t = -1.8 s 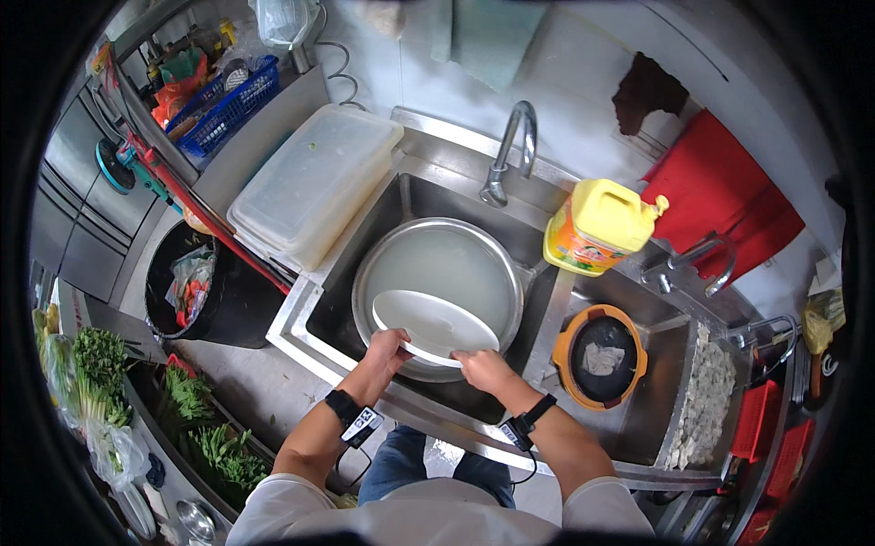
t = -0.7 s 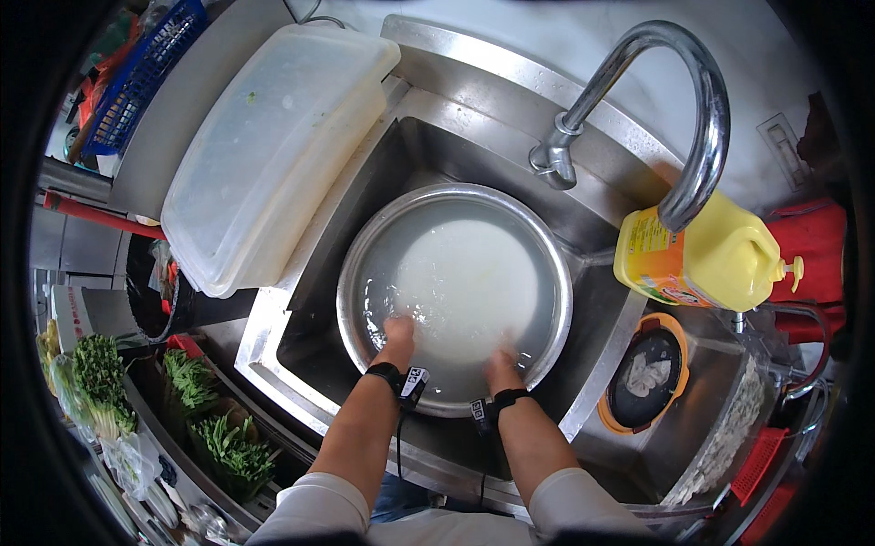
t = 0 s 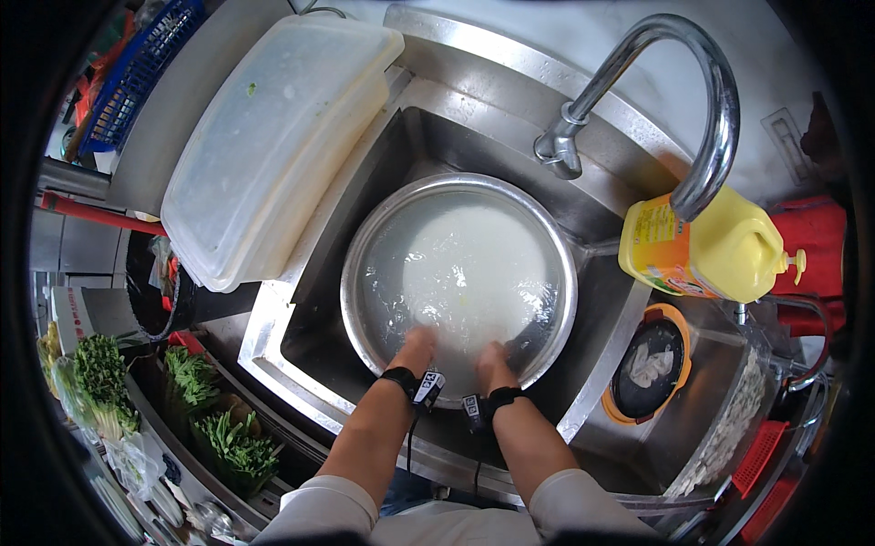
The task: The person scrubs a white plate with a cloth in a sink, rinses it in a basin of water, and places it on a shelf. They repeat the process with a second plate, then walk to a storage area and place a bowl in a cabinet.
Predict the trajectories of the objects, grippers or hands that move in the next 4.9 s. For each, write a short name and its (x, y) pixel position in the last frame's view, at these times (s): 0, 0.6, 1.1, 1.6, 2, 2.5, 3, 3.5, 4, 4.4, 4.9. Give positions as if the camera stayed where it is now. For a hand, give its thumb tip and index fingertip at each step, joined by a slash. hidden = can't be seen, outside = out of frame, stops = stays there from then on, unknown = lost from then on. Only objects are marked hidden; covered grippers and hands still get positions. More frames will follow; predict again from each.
large flat white plate: (473, 280) (468, 296) (467, 301) (467, 309) (461, 293) (457, 304) (524, 318) (523, 319) (521, 344) (516, 405) (485, 396)
left hand: (428, 344)/(429, 340) (424, 320)/(419, 314) (420, 323)/(415, 318) (428, 331)/(422, 326) (416, 322)/(411, 317) (379, 327)/(385, 314) (397, 303)/(405, 309) (516, 377)/(529, 358) (499, 421)/(509, 373) (447, 361)/(426, 313) (446, 414)/(420, 348)
right hand: (493, 331)/(493, 332) (476, 344)/(504, 344) (432, 279)/(435, 270) (458, 321)/(447, 326) (420, 328)/(442, 313) (529, 332)/(507, 321) (547, 380)/(555, 345) (544, 365)/(554, 335) (538, 396)/(552, 362) (538, 440)/(557, 408) (520, 484)/(540, 452)

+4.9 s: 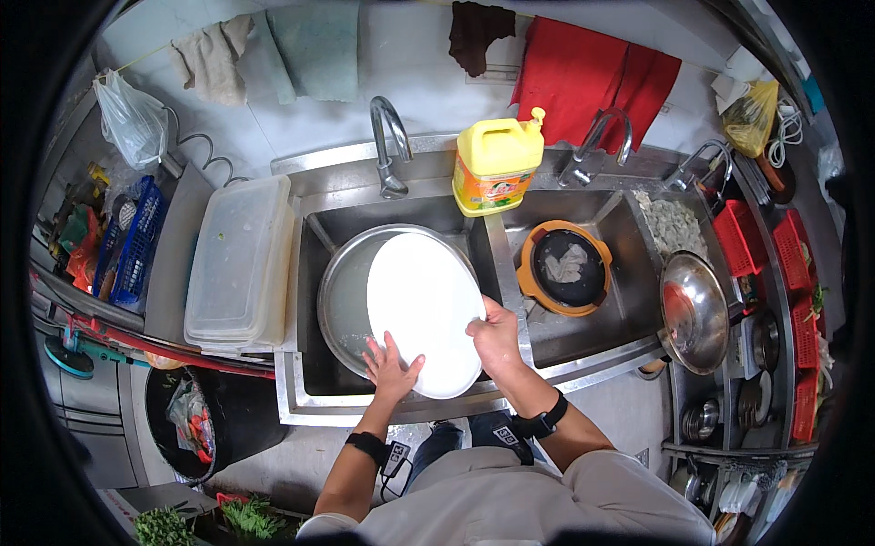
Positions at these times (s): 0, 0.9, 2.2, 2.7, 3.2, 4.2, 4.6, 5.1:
large flat white plate: (425, 313) (472, 310) (642, 318) (731, 317) (748, 301) (547, 317) (482, 280) (452, 284)
stained steel mixing bowl: (693, 311) (693, 311) (693, 311) (664, 297) (654, 300) (184, 515) (128, 452) (162, 421)
left hand: (428, 361)/(386, 332) (467, 367)/(422, 336) (554, 349)/(569, 336) (663, 343)/(656, 343) (621, 362)/(613, 350) (210, 534)/(208, 525) (148, 472)/(137, 484) (189, 454)/(168, 442)
right hand: (469, 328)/(457, 299) (529, 317)/(515, 290) (692, 357)/(683, 323) (753, 362)/(752, 338) (768, 351)/(764, 331) (624, 350)/(607, 320) (549, 315)/(540, 291) (520, 316)/(517, 306)

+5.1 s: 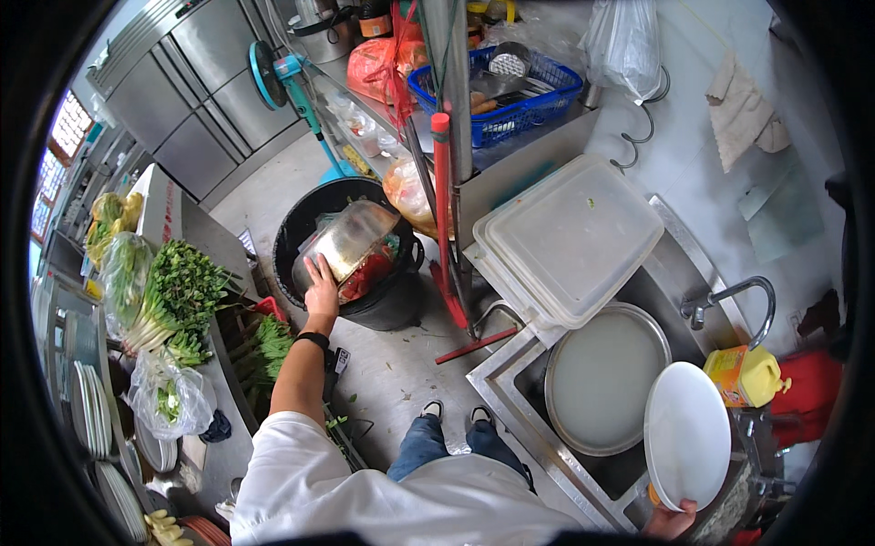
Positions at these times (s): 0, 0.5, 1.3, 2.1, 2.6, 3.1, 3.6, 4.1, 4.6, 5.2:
large flat white plate: (688, 437) (660, 461) (631, 488) outside outside outside outside outside outside outside
stained steel mixing bowl: (347, 246) (293, 231) (277, 277) (532, 446) (614, 384) (625, 396) (669, 444) (695, 491) (698, 542) (721, 510)
left hand: (321, 281)/(314, 252) (273, 262)/(260, 231) (255, 309)/(255, 307) (410, 428)/(417, 411) (572, 362)/(564, 348) (555, 385)/(555, 384) (603, 423)/(610, 404) (687, 466)/(694, 450) (700, 524)/(726, 521) (715, 507)/(727, 489)
right hand: (698, 494)/(693, 483) (662, 527)/(663, 514) outside/(636, 532) outside outside outside outside outside outside outside

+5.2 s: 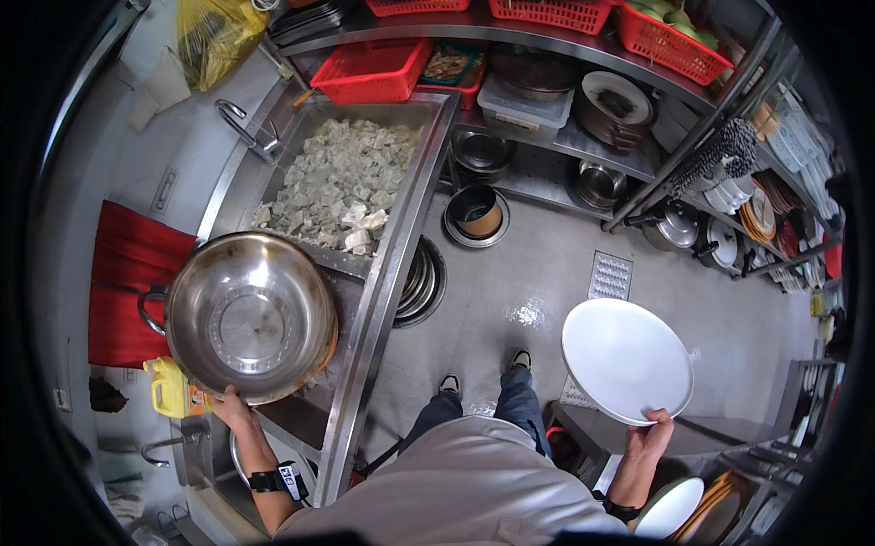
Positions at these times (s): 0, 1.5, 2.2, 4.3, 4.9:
large flat white plate: (626, 360) (653, 342) (678, 334) (728, 306) (730, 295)
stained steel mixing bowl: (250, 318) (412, 275) (426, 260) hidden hidden
left hand: (235, 385)/(222, 376) (426, 321)/(433, 321) (447, 297)/(448, 297) (712, 273)/(723, 274) (730, 271)/(731, 264)
right hand: (649, 416)/(657, 393) (678, 377)/(677, 368) (692, 385)/(696, 376) outside outside

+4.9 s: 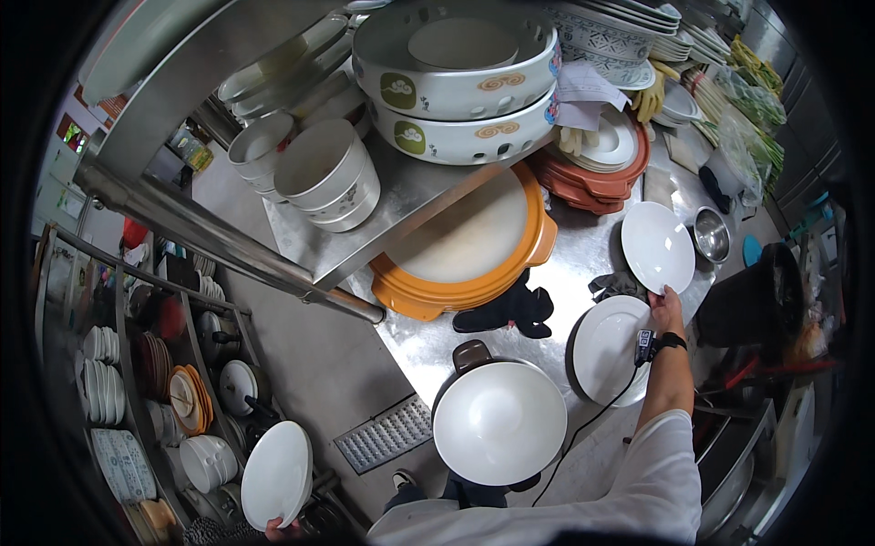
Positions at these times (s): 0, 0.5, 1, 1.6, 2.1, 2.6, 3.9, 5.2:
large flat white plate: (276, 476) (294, 459) (282, 464) (226, 477) (199, 412) (182, 333) (180, 177) (229, 89)
shallow glossy white bowl: (658, 247) (669, 258) (681, 369) (311, 450) (258, 356) (249, 280) (222, 139) (259, 56)
left hand: (274, 518)/(264, 504) (286, 503)/(279, 485) (288, 497)/(283, 483) (251, 507)/(243, 490) (215, 451)/(212, 441) (186, 375)/(186, 370) (168, 207)/(171, 200) (208, 103)/(214, 100)
right hand: (665, 283)/(661, 282) (677, 291)/(679, 288) (702, 441)/(708, 418) (346, 463)/(344, 456) (291, 373)/(288, 355) (275, 294)/(275, 284) (227, 147)/(238, 139) (242, 86)/(258, 83)

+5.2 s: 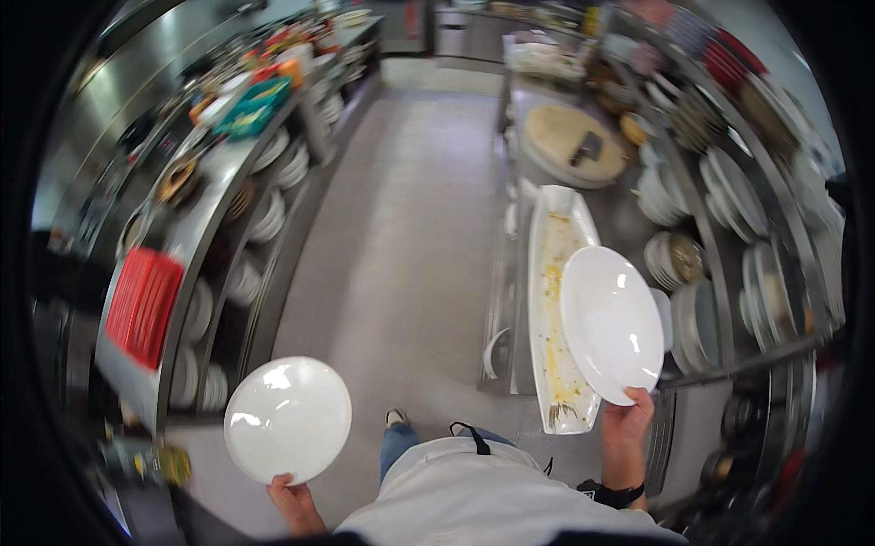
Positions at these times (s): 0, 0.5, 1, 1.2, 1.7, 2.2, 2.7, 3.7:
large flat white plate: (287, 420) (371, 232) (636, 96) (681, 93) (722, 102) (743, 159) (748, 172) (740, 145)
shallow glossy white bowl: (611, 325) (629, 356) (642, 387) (619, 412) (550, 377) (479, 332) (490, 320) (620, 224)
left hand: (288, 483)/(272, 462) (318, 282)/(323, 248) (557, 102)/(568, 93) (619, 95)/(630, 95) (706, 121)/(710, 124) (728, 159)/(725, 156) (740, 176)/(740, 183) (589, 182)/(604, 202)
right hand: (629, 393)/(630, 364) (620, 423)/(634, 399) (609, 440)/(626, 435) (575, 454)/(591, 461) (486, 364)/(496, 396) (416, 289)/(423, 325) (432, 272)/(435, 311) (595, 256)/(614, 267)

